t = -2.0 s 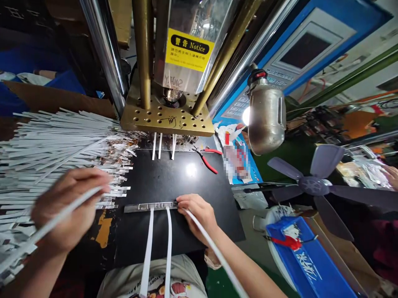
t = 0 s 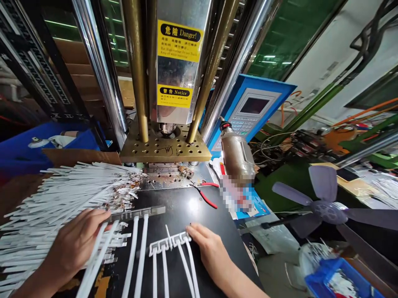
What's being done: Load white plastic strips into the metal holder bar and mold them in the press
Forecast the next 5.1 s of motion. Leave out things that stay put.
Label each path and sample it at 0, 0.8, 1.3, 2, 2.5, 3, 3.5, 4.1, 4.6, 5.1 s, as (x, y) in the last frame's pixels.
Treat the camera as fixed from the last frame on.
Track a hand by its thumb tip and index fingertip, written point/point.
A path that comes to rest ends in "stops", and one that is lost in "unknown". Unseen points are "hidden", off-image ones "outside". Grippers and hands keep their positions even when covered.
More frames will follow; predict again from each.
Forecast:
metal holder bar: (170, 243) (169, 244) (168, 246) (168, 246) (168, 246) (168, 246) (158, 252) (163, 251) (167, 249) (158, 257)
bunch of four white strips: (174, 272) hidden hidden (171, 289) (171, 289) (171, 289) (169, 295) (171, 295) (173, 296) (125, 252)
bunch of four white strips: (121, 257) (153, 200) (163, 182) stops
white plastic molding runner: (169, 241) (167, 243) (166, 244) (166, 244) (166, 244) (166, 244) (160, 249) (211, 228) hidden hidden

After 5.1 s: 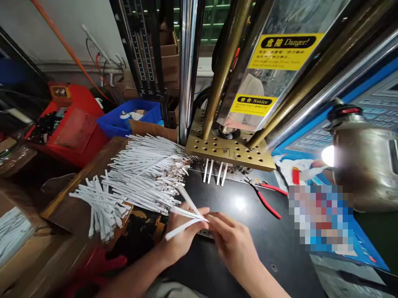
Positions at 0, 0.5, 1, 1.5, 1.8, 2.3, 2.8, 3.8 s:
metal holder bar: (205, 233) (197, 230) (208, 234) (204, 232) (208, 231) (214, 234) (207, 232) (206, 228)
bunch of four white strips: (185, 215) (96, 198) hidden hidden hidden hidden hidden hidden
white plastic strip: hidden hidden (263, 288) (250, 290) (244, 292) (238, 284) stops
white plastic strip: hidden hidden hidden (182, 217) (192, 262) (215, 282) (222, 278) (222, 278)
white plastic strip: hidden hidden hidden hidden hidden hidden (186, 197) outside
left hand: (205, 218)/(207, 218) (109, 197)/(92, 196) (160, 198)/(166, 200) (178, 195)/(179, 183) (199, 231)/(206, 231) (204, 233)/(205, 240) (173, 224)/(178, 224) (191, 217)/(197, 220)
right hand: (212, 223)/(204, 228) (170, 191)/(171, 193) (249, 238)/(241, 232) (225, 241)/(218, 240) (223, 239)/(216, 239) (220, 227)/(208, 231) (206, 202)/(205, 206) (233, 239)/(224, 238)

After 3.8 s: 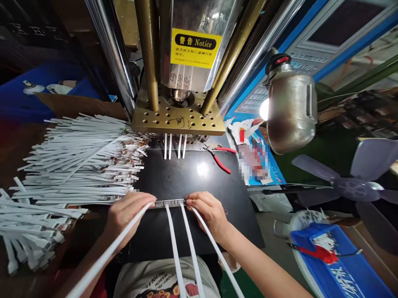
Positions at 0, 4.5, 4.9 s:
white plastic strip: (216, 251) (188, 143) (188, 143)
white plastic strip: (112, 247) (163, 142) (163, 142)
left hand: (148, 200)/(155, 201) (110, 251)/(130, 229) (108, 251)/(130, 224)
right hand: (192, 204)/(185, 206) (226, 245)/(213, 226) (229, 236)/(211, 224)

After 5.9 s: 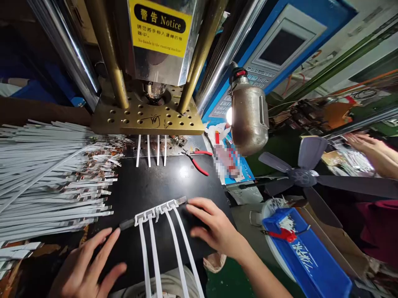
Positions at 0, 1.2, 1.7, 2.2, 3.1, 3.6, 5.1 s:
metal holder bar: (154, 213) hidden (164, 215) (149, 222) (160, 220) (157, 219) (147, 221)
bunch of four white strips: (152, 151) hidden (176, 235) outside hidden hidden hidden
white plastic strip: hidden hidden hidden hidden (210, 260) (178, 268) (173, 266)
white plastic strip: hidden hidden hidden hidden (139, 279) (154, 260) (153, 271)
right hand: (190, 237)/(184, 212) (251, 213)/(245, 207) (170, 215)/(157, 217) (105, 189)/(105, 187) (172, 223)/(166, 225) (164, 223)/(161, 227) (174, 218)/(170, 221)

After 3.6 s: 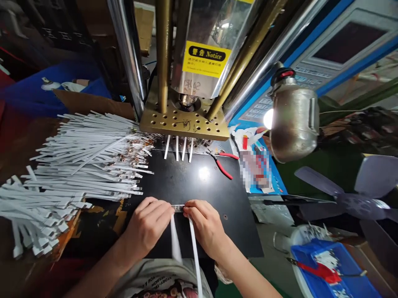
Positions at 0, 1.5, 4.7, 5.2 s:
metal holder bar: (178, 208) (169, 208) (185, 128) hidden
white plastic strip: (184, 149) (184, 149) (189, 161) (186, 152)
white plastic strip: (177, 148) (177, 148) (177, 158) (175, 150)
white plastic strip: (191, 150) (191, 150) (200, 160) (194, 153)
white plastic strip: (167, 147) (167, 147) (162, 158) (164, 151)
white plastic strip: (175, 240) (173, 250) hidden hidden
left hand: (170, 213)/(175, 215) (141, 200)/(147, 195) (167, 134)/(169, 130) unknown
right hand: (185, 213)/(182, 215) (196, 210)/(191, 212) (202, 136)/(196, 132) unknown

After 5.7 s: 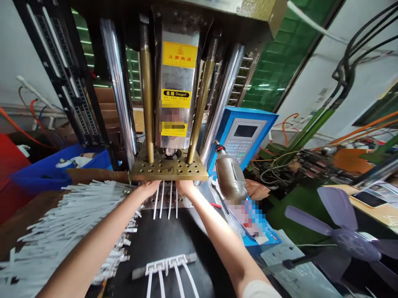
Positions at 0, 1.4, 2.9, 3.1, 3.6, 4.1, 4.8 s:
metal holder bar: (165, 265) (165, 265) (170, 268) (167, 267) (159, 275) stops
white plastic strip: (170, 200) (170, 202) outside outside (141, 246) outside hidden
white plastic strip: (162, 200) (163, 201) outside outside (132, 241) outside hidden
white plastic strip: (177, 201) (179, 200) outside outside (152, 244) (2, 292) hidden
white plastic strip: (155, 203) (157, 201) outside outside (140, 258) outside hidden
left hand: (168, 179)/(169, 171) outside (143, 288)/(153, 265) (146, 291)/(162, 272) (149, 254)/(154, 256) outside (132, 244)/(134, 247)

